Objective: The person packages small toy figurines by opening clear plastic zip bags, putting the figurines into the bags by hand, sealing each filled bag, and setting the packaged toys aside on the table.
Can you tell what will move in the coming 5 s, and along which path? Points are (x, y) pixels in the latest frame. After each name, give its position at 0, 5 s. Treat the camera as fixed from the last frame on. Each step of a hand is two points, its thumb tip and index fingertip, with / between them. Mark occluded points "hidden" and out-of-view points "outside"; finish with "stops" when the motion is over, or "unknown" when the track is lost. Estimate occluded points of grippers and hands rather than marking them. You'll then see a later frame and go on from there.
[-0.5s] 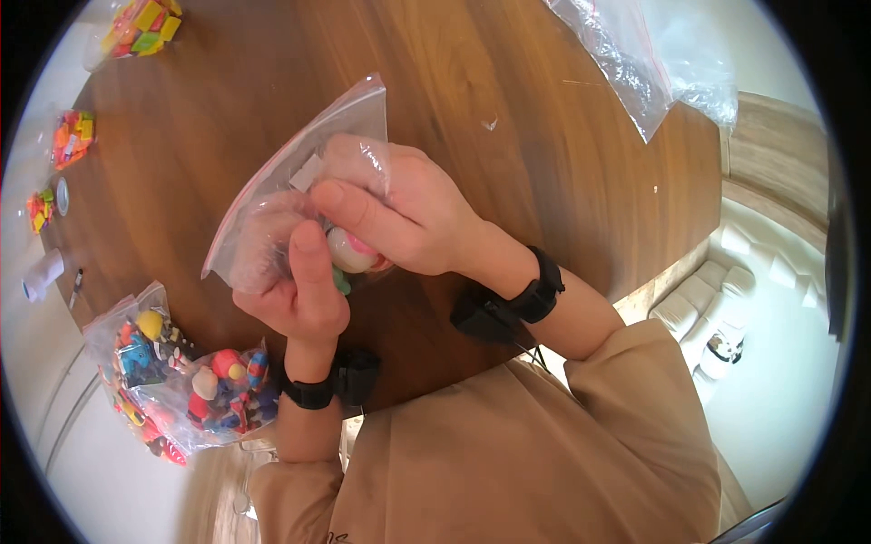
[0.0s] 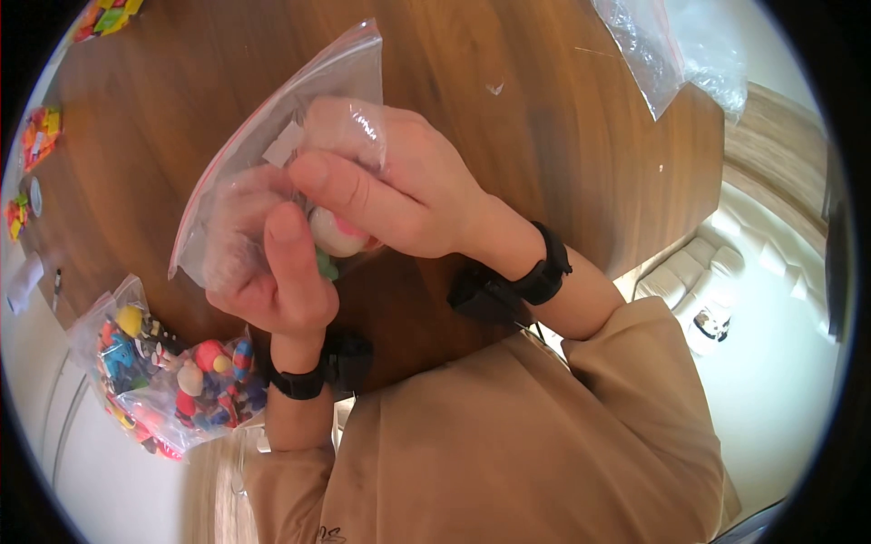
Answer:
clear zip bag with small white label: (288, 166) (370, 253)
left hand: (275, 209)/(299, 195) (252, 194)/(218, 170)

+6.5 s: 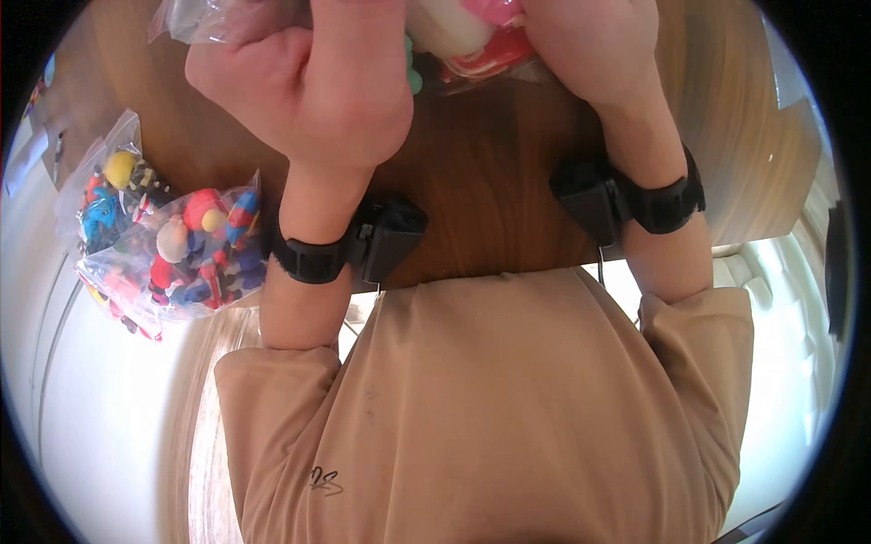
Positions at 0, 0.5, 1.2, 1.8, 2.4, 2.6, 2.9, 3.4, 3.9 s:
clear zip bag with small white label: (449, 24) (452, 24) (449, 25) outside outside stops
pink and white figurine: (467, 16) (463, 17) (459, 19) (469, 3) (493, 1) stops
green frog-hooded figurine: (412, 68) (411, 68) (409, 69) (407, 55) (355, 30) stops
red and white figurine: (493, 56) (493, 56) (488, 58) (507, 51) (515, 54) stops

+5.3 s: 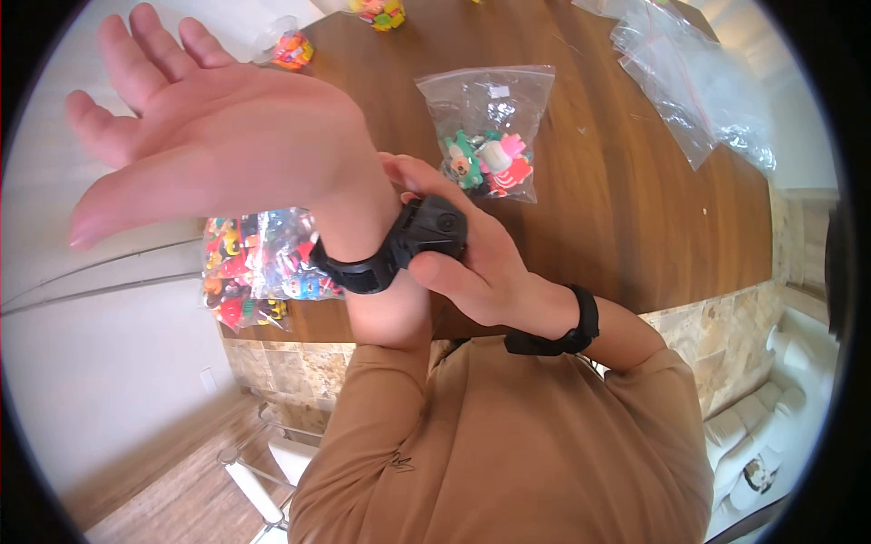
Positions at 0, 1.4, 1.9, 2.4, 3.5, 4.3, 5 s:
clear zip bag with small white label: (487, 131) (493, 144) (491, 134) (488, 130) (491, 131) (498, 164) (464, 158)
pink and white figurine: (501, 152) (505, 150) (504, 148) (503, 149) (508, 153) (512, 203) hidden
green frog-hooded figurine: (461, 160) (478, 168) (478, 167) (478, 170) (480, 176) (474, 201) (431, 166)
left hand: (81, 285)/(82, 100) (472, 118)/(488, 122) (478, 116)/(488, 111) (477, 122)/(488, 126) (476, 132)/(494, 116) (490, 134)/(498, 146) (500, 196)/(482, 200)
right hand: (406, 273)/(401, 161) (507, 96)/(485, 97) (504, 96)/(484, 97) (500, 95)/(479, 99) (499, 108)/(489, 94) (535, 136)/(526, 127) (506, 211)/(507, 206)

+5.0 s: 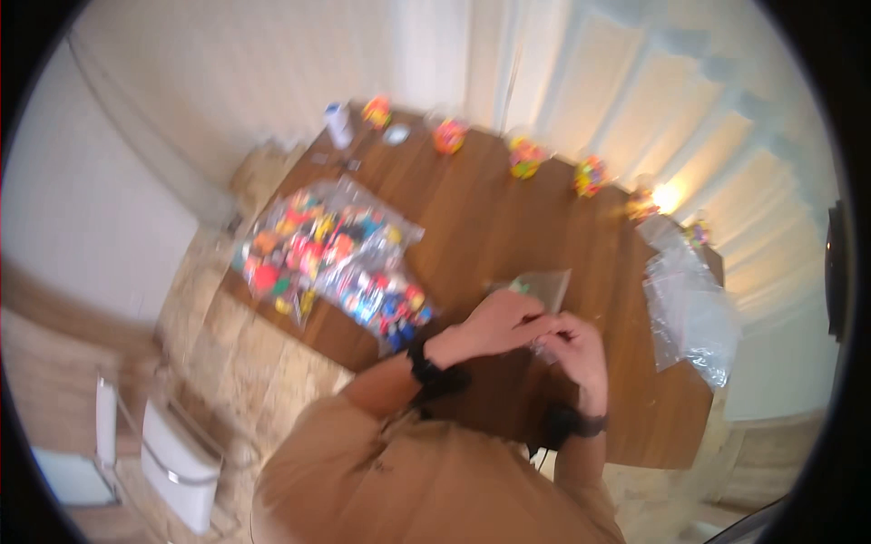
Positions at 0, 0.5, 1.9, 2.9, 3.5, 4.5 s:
clear zip bag with small white label: (540, 294) (528, 295) (540, 301) (541, 300) (536, 306) (552, 318)
green frog-hooded figurine: (519, 287) (515, 289) (522, 292) (528, 289) (526, 290) (539, 306)
left hand: (548, 326)/(531, 324) (543, 325)/(534, 334) (549, 333)/(540, 334) (546, 321)/(545, 318) (545, 321)/(545, 323) (539, 298)/(543, 301)
right hand: (539, 339)/(540, 337) (549, 327)/(554, 341) (536, 344)/(540, 343) (545, 330)/(544, 334) (546, 333)/(547, 339) (554, 329)/(557, 316)

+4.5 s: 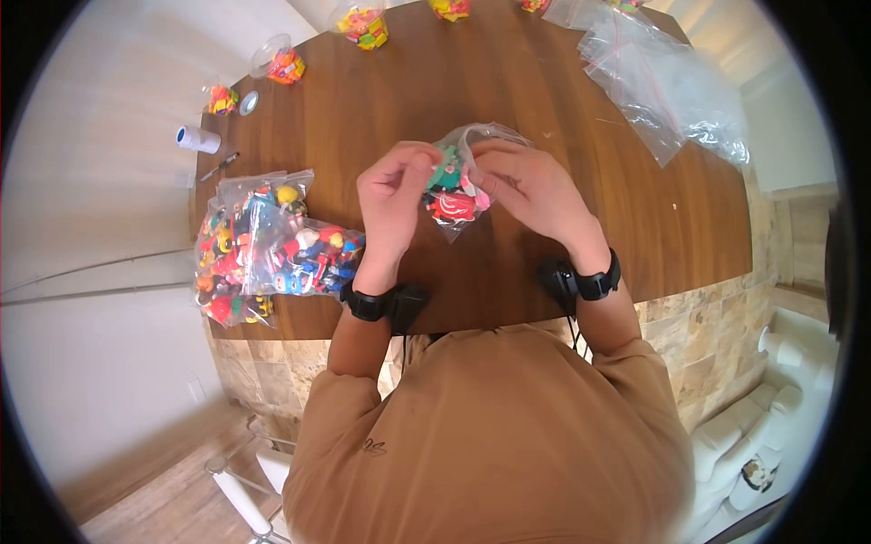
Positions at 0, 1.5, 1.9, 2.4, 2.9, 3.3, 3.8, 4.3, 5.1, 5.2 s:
clear zip bag with small white label: (463, 177) (497, 77) (479, 104) (489, 82) (460, 90) (453, 88) (458, 90) (445, 80) (405, 61) (439, 114)
pink and white figurine: (476, 193) (508, 123) (482, 131) (514, 122) (481, 129) stops
green frog-hooded figurine: (446, 170) (441, 39) (454, 103) (478, 118) (447, 128) (449, 115) stops
red and white figurine: (452, 207) (391, 66) (415, 115) (407, 94) (403, 112) (393, 105) (390, 110) (425, 112) (412, 119) (412, 119)
black figurine: (438, 216) (406, 31) (418, 68) (411, 34) (433, 64) (411, 68) (421, 69) (459, 113) (483, 96) (483, 96)
left hand: (430, 164)/(440, 164) (489, 51)/(461, 31) (460, 64)/(453, 68) (475, 32)/(461, 33) (454, 52)/(444, 58) (427, 51)/(429, 49) (438, 47)/(434, 49) (426, 28)/(423, 34) (296, 6)/(322, 9) (345, 80)/(362, 79)
right hand: (472, 189)/(470, 169) (554, 87)/(539, 99) (549, 89)/(534, 98) (541, 94)/(530, 99) unknown

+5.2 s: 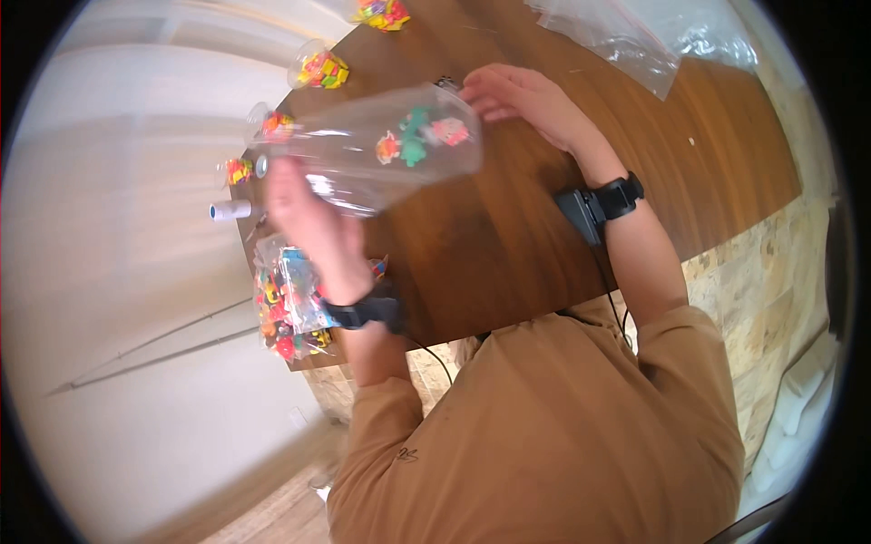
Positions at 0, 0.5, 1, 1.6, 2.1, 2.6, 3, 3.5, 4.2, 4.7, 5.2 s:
clear zip bag with small white label: (381, 147) (467, 114) (463, 65) (463, 66) (470, 70) (479, 71) (474, 70) (467, 70) (465, 68) (470, 54) (486, 117)
left hand: (285, 159)/(301, 149) (416, 153)/(376, 136) (471, 130)/(422, 105) (468, 128)/(424, 105) (465, 128)/(424, 106) (465, 127)/(426, 108) (463, 129)/(423, 108) (466, 130)/(420, 108) (469, 130)/(423, 108) (449, 121)/(415, 105) (426, 134)/(446, 140)
right hand: (479, 83)/(466, 87) (498, 93)/(490, 89) (516, 58)/(512, 43) (509, 74)/(507, 60) (517, 75)/(511, 59) (521, 73)/(519, 57) (517, 73)/(514, 58) (514, 70)/(509, 60) (511, 72)/(508, 62) (526, 59)/(516, 39) (577, 92)/(569, 55)

